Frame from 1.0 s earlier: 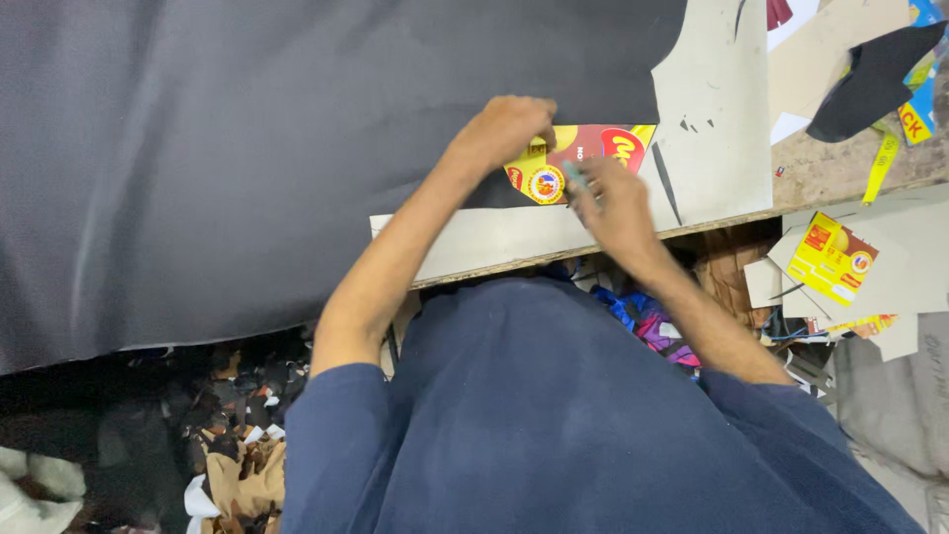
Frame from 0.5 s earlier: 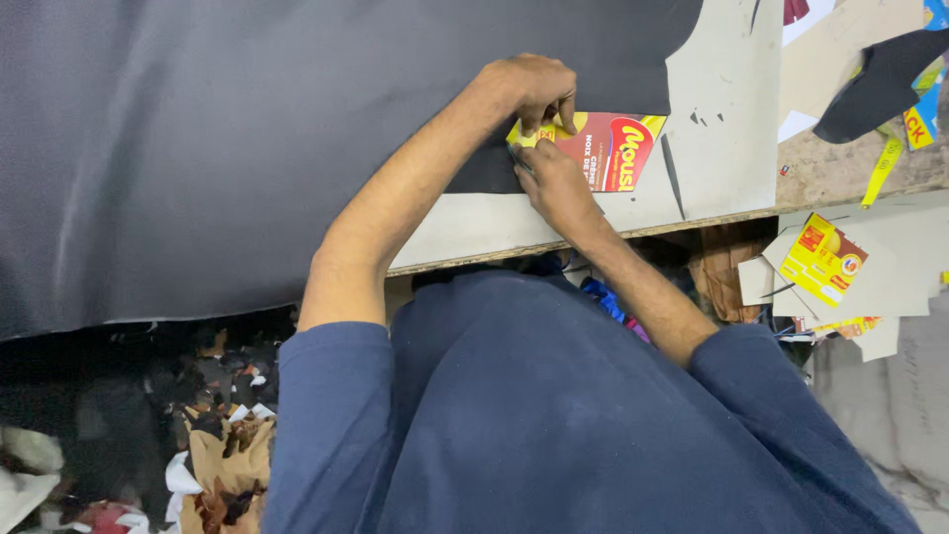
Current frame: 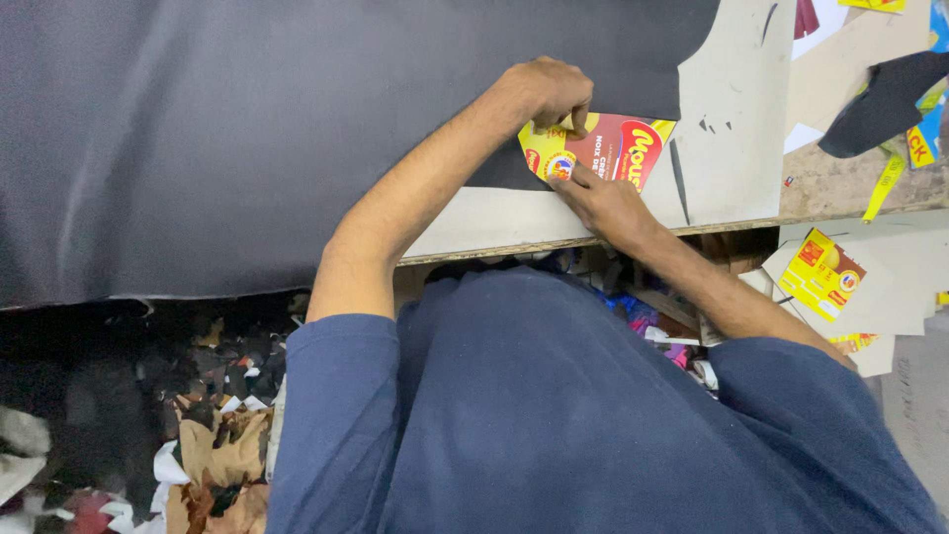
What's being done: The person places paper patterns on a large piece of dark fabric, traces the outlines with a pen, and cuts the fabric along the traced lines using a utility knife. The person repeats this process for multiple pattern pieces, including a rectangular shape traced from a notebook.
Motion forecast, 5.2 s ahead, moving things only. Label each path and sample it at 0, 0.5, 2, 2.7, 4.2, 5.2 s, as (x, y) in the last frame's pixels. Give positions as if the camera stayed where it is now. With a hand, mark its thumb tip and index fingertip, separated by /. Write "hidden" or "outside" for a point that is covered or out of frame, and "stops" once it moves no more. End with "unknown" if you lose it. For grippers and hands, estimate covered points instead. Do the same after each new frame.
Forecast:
teal utility knife: (605, 166) (676, 175) (664, 133) (662, 135) (592, 22) (597, 3)
cardboard pattern, printed on one side and plain on the other: (596, 151) (595, 153) (601, 82) (591, 77) (587, 89) (589, 87)
left hand: (538, 131)/(576, 133) (562, 192)/(571, 134) (567, 48)/(593, 24) (527, 122)/(531, 84) (578, 121)/(600, 73) (585, 123)/(622, 58)
right hand: (570, 200)/(557, 183) (660, 178)/(664, 166) (653, 135)/(658, 117) (652, 131)/(657, 115) (569, 50)/(551, 42) (579, 35)/(559, 28)

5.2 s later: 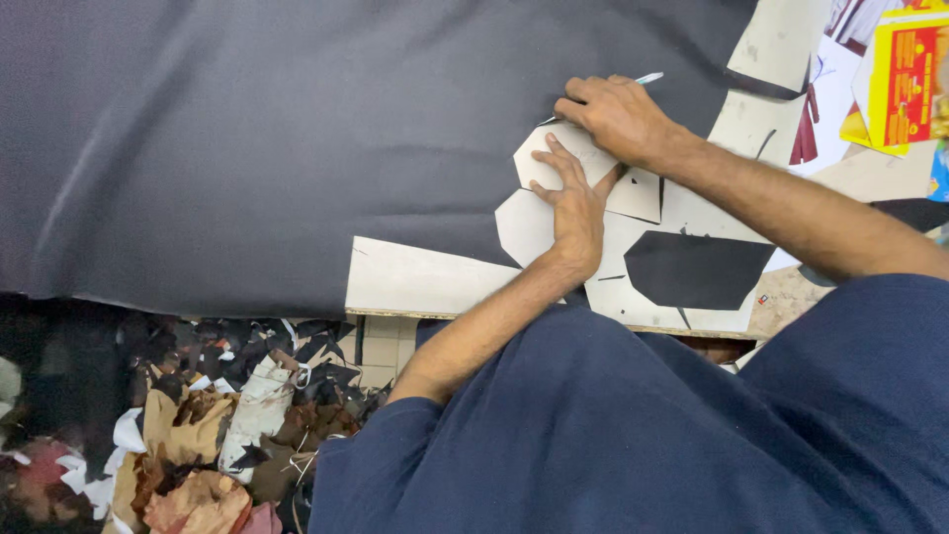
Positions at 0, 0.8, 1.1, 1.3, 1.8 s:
teal utility knife: (605, 95) (672, 146) (721, 173) (667, 165) (662, 223)
left hand: (578, 202)/(623, 150) (559, 191)/(619, 152) (559, 192)/(629, 153) (561, 190)/(641, 154) (570, 181)/(645, 153)
right hand: (584, 121)/(566, 111) (662, 152)/(649, 135) (722, 193)/(720, 175) (665, 180)/(675, 166) (662, 229)/(665, 211)

